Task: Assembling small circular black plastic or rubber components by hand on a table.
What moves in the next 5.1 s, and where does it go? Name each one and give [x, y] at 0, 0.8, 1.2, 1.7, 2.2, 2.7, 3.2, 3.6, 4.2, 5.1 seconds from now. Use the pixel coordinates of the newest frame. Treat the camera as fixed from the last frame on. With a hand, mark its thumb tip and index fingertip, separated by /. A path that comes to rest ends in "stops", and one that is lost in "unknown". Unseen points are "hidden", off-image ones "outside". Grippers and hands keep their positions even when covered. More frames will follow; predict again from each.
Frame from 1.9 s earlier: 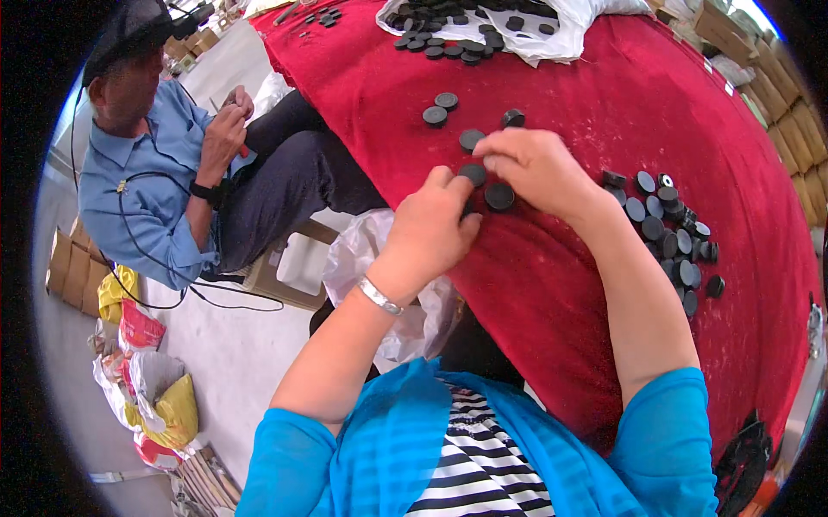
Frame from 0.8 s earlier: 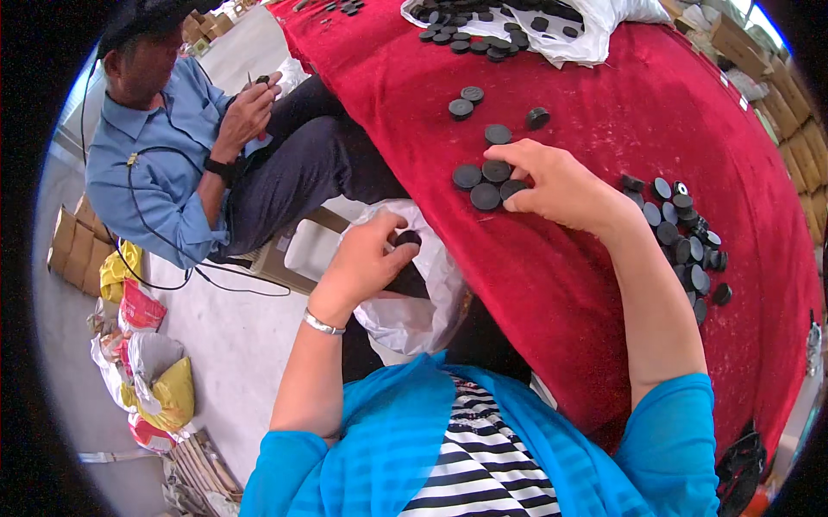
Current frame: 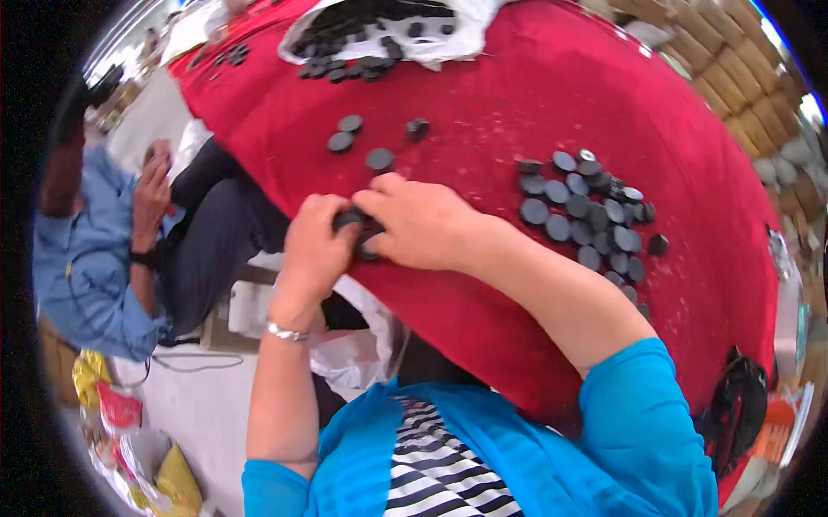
black round disc: [347, 222] [345, 236] [337, 250] [323, 285] hidden hidden hidden hidden hidden hidden
black round disc: hidden [370, 202] [371, 202] [359, 216] [335, 236] [331, 264] hidden hidden hidden hidden
black round disc: hidden [390, 218] [391, 219] [378, 234] hidden hidden hidden hidden hidden hidden
black round disc: [417, 129] [417, 129] [417, 129] [417, 129] [417, 129] [417, 129] [417, 129] [417, 129] [417, 129] [395, 161]
black round disc: [379, 160] [379, 160] [379, 160] [379, 160] [379, 160] [379, 160] [379, 160] [379, 160] [379, 160] [375, 213]
black round disc: [340, 142] [340, 142] [340, 142] [340, 142] [340, 142] [340, 142] [340, 142] [340, 142] [340, 142] [370, 192]
black round disc: [351, 124] [351, 124] [351, 124] [351, 124] [351, 124] [351, 124] [351, 124] [351, 124] [351, 124] [380, 173]
small white plastic bag: [349, 330] [349, 330] [349, 330] [349, 330] [349, 330] [349, 330] [341, 314] [342, 311] [342, 327] [342, 327]
left hand: [355, 227]/[352, 210] [343, 249]/[342, 214] [326, 254]/[333, 227] [309, 279]/[312, 267] [332, 285]/[296, 247] [319, 282]/[312, 259] [384, 369]/[380, 366] [388, 360]/[388, 356] [305, 210]/[307, 208] [399, 208]/[377, 163]
right hand: [375, 244]/[368, 206] [391, 205]/[372, 194] [391, 206]/[371, 191] [382, 222]/[361, 209] [375, 218]/[362, 209] [376, 226]/[363, 213] [376, 225]/[365, 216] [375, 222]/[361, 214] [378, 208]/[368, 204] [405, 171]/[385, 150]

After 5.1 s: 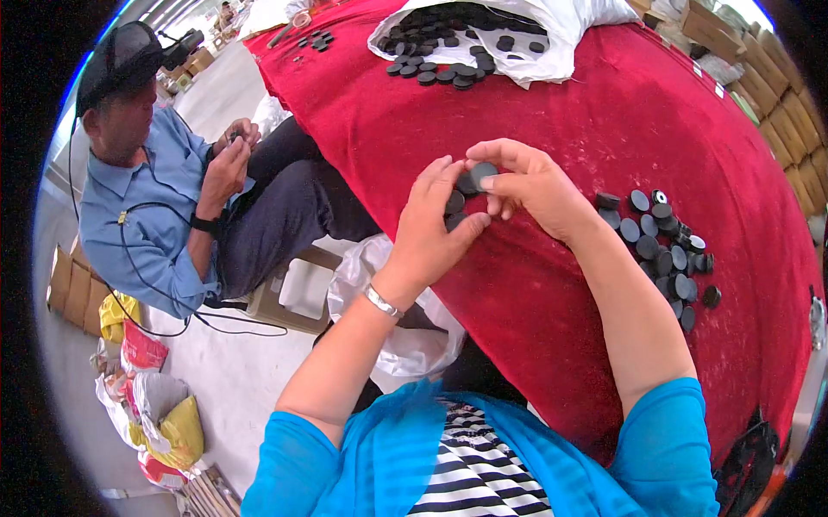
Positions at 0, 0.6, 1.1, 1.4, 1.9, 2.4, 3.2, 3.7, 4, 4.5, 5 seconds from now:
black round disc: [483, 176] [437, 207] [431, 218] [423, 224] [420, 231] [405, 232] [414, 260] [405, 258] [404, 275] [407, 295] [397, 265]
black round disc: [455, 222] hidden hidden hidden hidden hidden hidden hidden hidden [436, 238] [436, 238]
left hand: [479, 221]/[463, 174] [433, 226]/[429, 215] [425, 237]/[417, 218] [421, 238]/[409, 216] [415, 242]/[415, 233] [379, 227]/[411, 244] [403, 243]/[410, 260] [405, 271]/[398, 247] [406, 285]/[400, 263] [406, 296]/[406, 281] [399, 273]/[400, 242]
right hand: [491, 187]/[473, 163] [450, 217]/[428, 185] [444, 232]/[419, 199] [442, 236]/[418, 205] [432, 237]/[426, 223] [430, 226]/[414, 218] [428, 255]/[420, 241] [422, 274]/[416, 242] [426, 287]/[414, 257] [424, 300]/[416, 280] [428, 269]/[403, 249]

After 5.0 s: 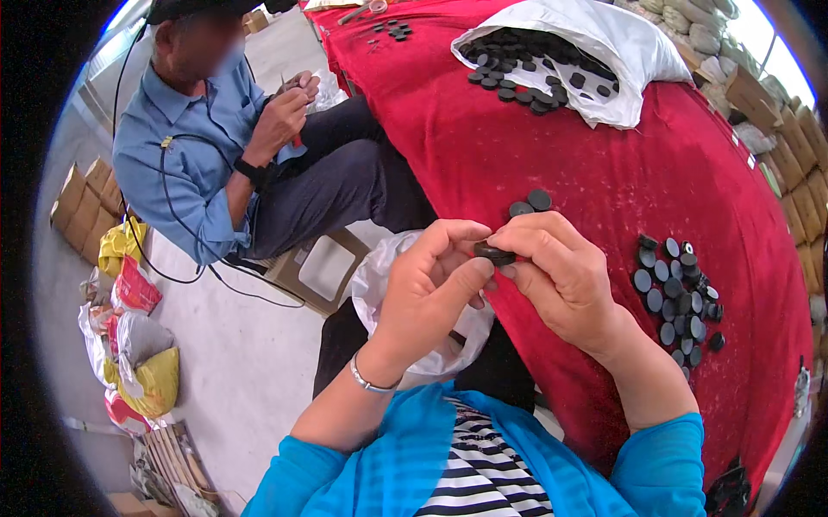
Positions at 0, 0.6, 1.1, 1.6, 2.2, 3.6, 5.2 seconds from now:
black round disc: [494, 253] [503, 245] [511, 260] [515, 274] [469, 237] [457, 233] [651, 340]
black round disc: [526, 238] [526, 238] [526, 238] [526, 238] [526, 238] [526, 238] [511, 224]
left hand: [486, 262]/[488, 235] [474, 253]/[490, 226] [484, 264]/[503, 236] [501, 284]/[500, 249] [451, 242]/[460, 225] [428, 240]/[446, 224] [516, 233]/[520, 211]
right hand: [514, 264]/[502, 240] [513, 270]/[519, 220] [517, 287]/[508, 222] [530, 300]/[498, 239] [513, 302]/[497, 235] [482, 320]/[492, 310] [472, 321]/[474, 319]

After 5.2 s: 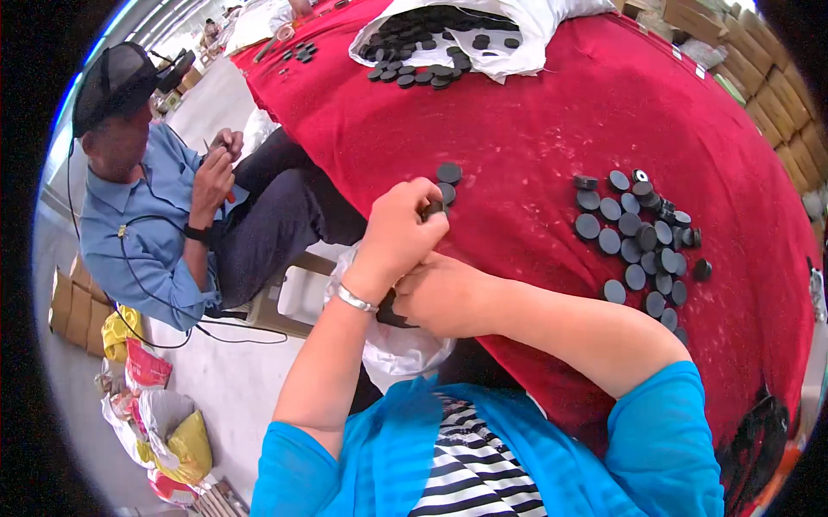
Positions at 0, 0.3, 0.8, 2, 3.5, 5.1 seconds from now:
black round disc: [432, 211] [424, 217] [403, 213] hidden hidden hidden
black round disc: [445, 193] [445, 193] [445, 193] hidden [368, 254] hidden
black round disc: [449, 173] [449, 173] [449, 173] [456, 177] [372, 229] hidden
small white plastic bag: [395, 330] [395, 330] [395, 330] [395, 330] [379, 327] [353, 234]
left hand: [438, 218]/[437, 195] [421, 234]/[424, 194] [376, 206]/[411, 194] [462, 194]/[450, 164] [347, 220]/[392, 228] [409, 82]/[401, 66]
right hand: [421, 316]/[424, 314] [418, 318]/[422, 314] [423, 315]/[422, 313] [420, 317]/[419, 312] [427, 319]/[422, 317] [435, 255]/[433, 224]

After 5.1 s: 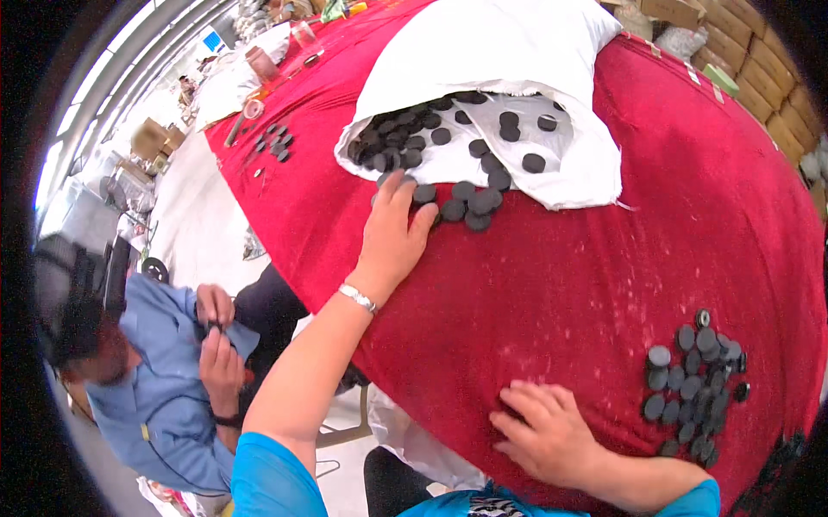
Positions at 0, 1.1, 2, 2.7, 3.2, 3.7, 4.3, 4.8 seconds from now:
heap of black round discs: [433, 162] [464, 199] [458, 189] [450, 192] [445, 207] [459, 196] [459, 212] [461, 199]
left hand: [430, 209]/[413, 182] [430, 257]/[425, 208] [404, 221]/[382, 195] [395, 226]/[376, 200] [402, 229]/[378, 204] [391, 206]/[365, 183] [398, 212]/[376, 185] [388, 217]/[368, 194]

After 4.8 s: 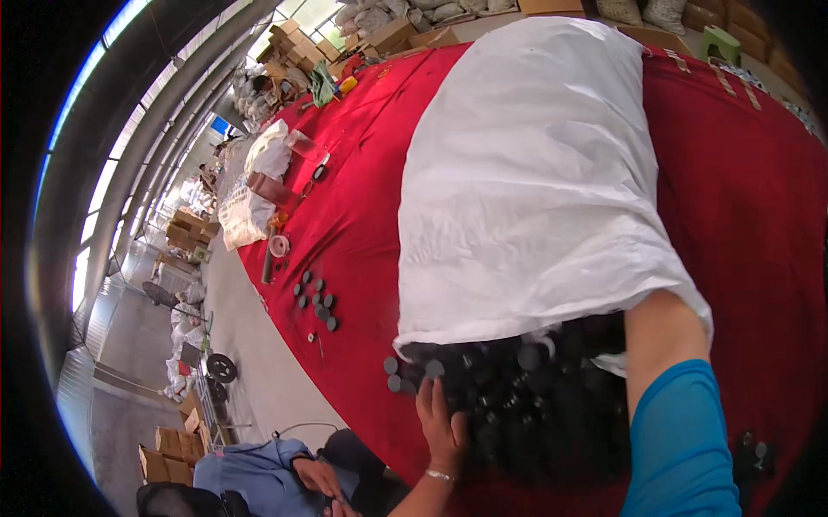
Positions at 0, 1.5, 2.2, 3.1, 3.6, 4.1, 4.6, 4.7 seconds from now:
heap of black round discs: [530, 401] [539, 421] [536, 480] [565, 486] stops
left hand: [462, 411]/[435, 380] [474, 389]/[451, 361] [541, 469]/[513, 447] outside outside outside outside outside

